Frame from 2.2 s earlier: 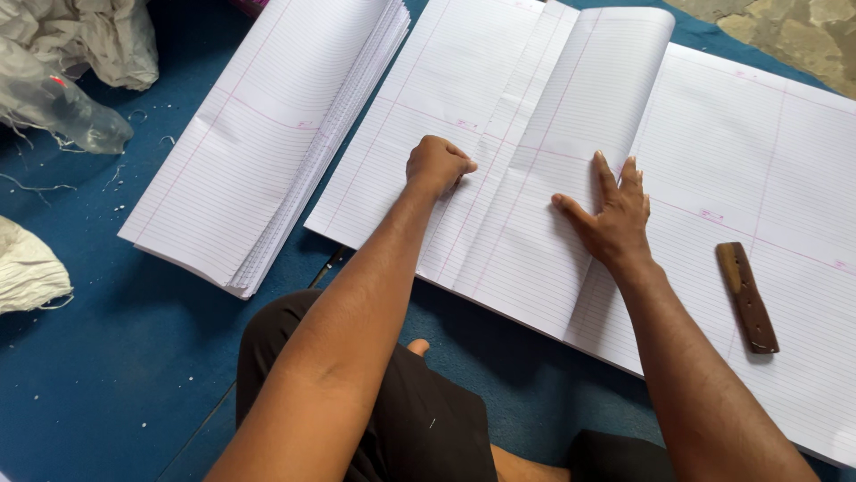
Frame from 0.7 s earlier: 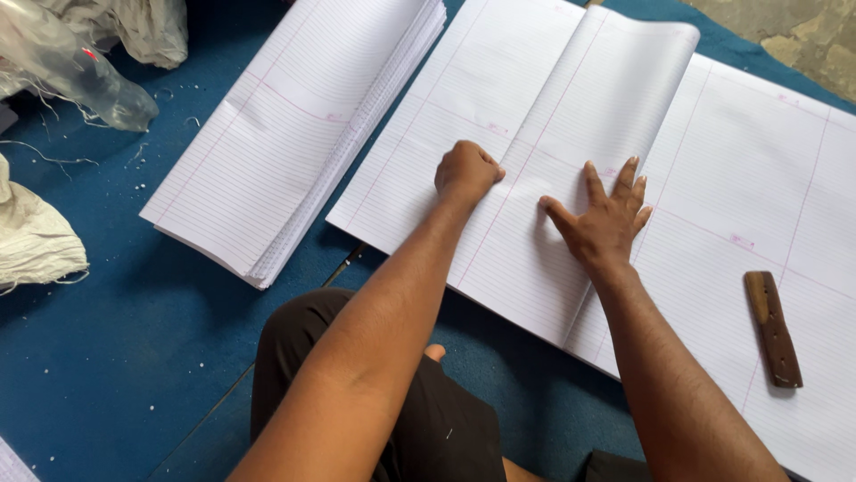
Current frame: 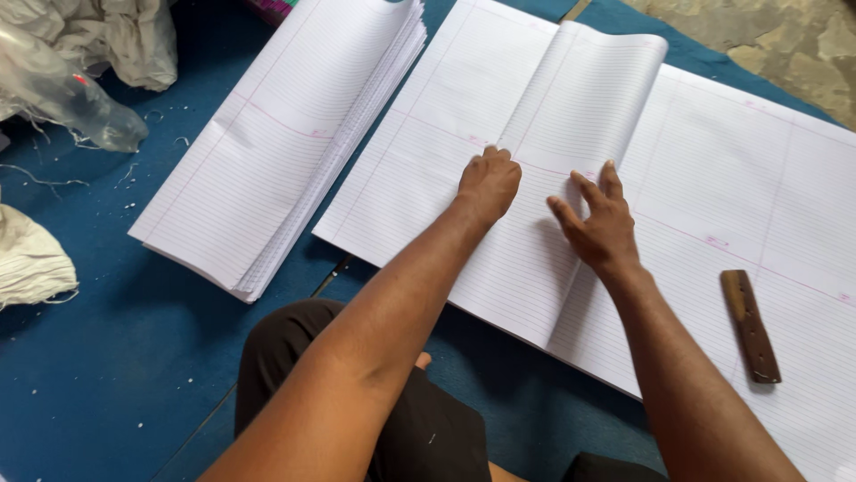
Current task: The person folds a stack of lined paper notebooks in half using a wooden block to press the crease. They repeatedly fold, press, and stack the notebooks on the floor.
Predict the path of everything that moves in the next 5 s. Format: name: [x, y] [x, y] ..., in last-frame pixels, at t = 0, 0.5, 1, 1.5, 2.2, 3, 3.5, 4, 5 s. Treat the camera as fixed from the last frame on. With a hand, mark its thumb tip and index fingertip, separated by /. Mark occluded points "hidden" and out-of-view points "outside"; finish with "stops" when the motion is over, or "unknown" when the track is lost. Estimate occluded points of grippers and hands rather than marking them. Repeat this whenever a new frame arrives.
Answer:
dark brown wooden block: [750, 325] [750, 325] [742, 320] [670, 236] [615, 246] [648, 123] [662, 77] [667, 63] [648, 149]
left hand: [501, 180]/[503, 183] [526, 221]/[522, 177] [524, 220]/[527, 161] [527, 219]/[551, 151] [524, 217]/[534, 137] [516, 217]/[530, 137] [514, 210]/[530, 138] [519, 183]/[527, 139] [514, 220]/[530, 140]
right hand: [549, 202]/[576, 177] [696, 264]/[728, 247] [724, 316]/[747, 301] [648, 237]/[642, 207] [582, 257]/[581, 227] [623, 138]/[626, 110] [642, 90]/[651, 63] [650, 75]/[663, 51] [618, 159]/[622, 131]

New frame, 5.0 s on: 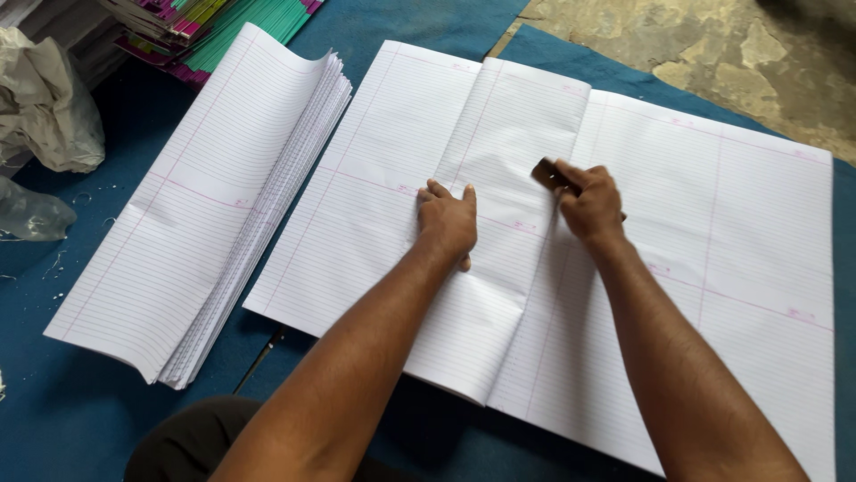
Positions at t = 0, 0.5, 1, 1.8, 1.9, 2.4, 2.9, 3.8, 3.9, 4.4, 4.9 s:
folded bunch of lined paper sheets: [495, 218] [493, 220] [490, 218] [487, 220] [488, 219] [489, 219] [481, 222] [547, 227] [566, 228] [565, 232] [528, 239]
dark brown wooden block: [576, 190] [556, 269] [539, 352] [533, 405] [539, 401] [766, 389] outside outside stops
left hand: [459, 268]/[467, 183] [465, 266]/[470, 190] [468, 264]/[458, 204] [488, 274]/[486, 252] [506, 291]/[500, 257] [532, 308]/[520, 254] [523, 302]/[518, 242] [569, 259]/[561, 214] [584, 253]/[576, 210] [531, 238]/[538, 206] [474, 282]/[452, 246]
right hand: [558, 193]/[559, 164] [540, 266]/[533, 236] [517, 347]/[505, 318] [518, 404]/[493, 376] [526, 393]/[507, 363] [743, 366]/[743, 328] outside [666, 323]/[679, 297] [635, 311]/[632, 299] [594, 294]/[587, 300] [554, 321]/[590, 294]

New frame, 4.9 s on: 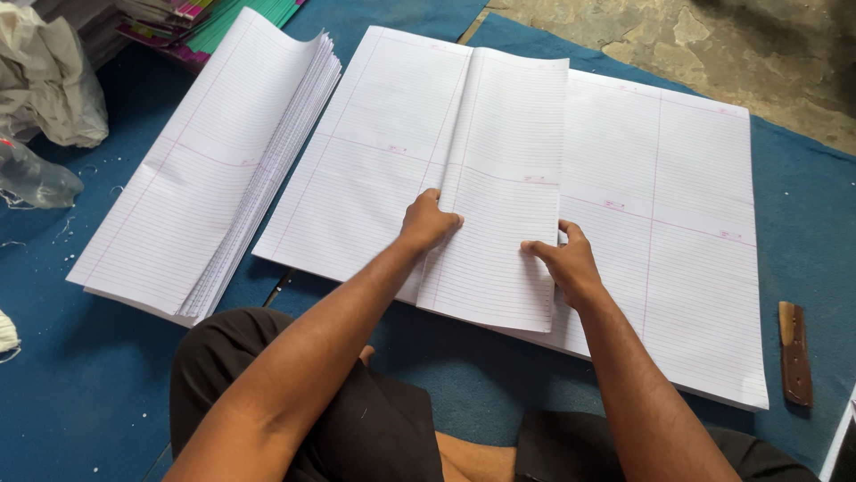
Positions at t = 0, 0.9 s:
folded bunch of lined paper sheets: [502, 181] [392, 119]
left hand: [458, 220]/[437, 195] [336, 122]/[329, 93]
right hand: [526, 245]/[556, 227] [404, 182]/[430, 157]

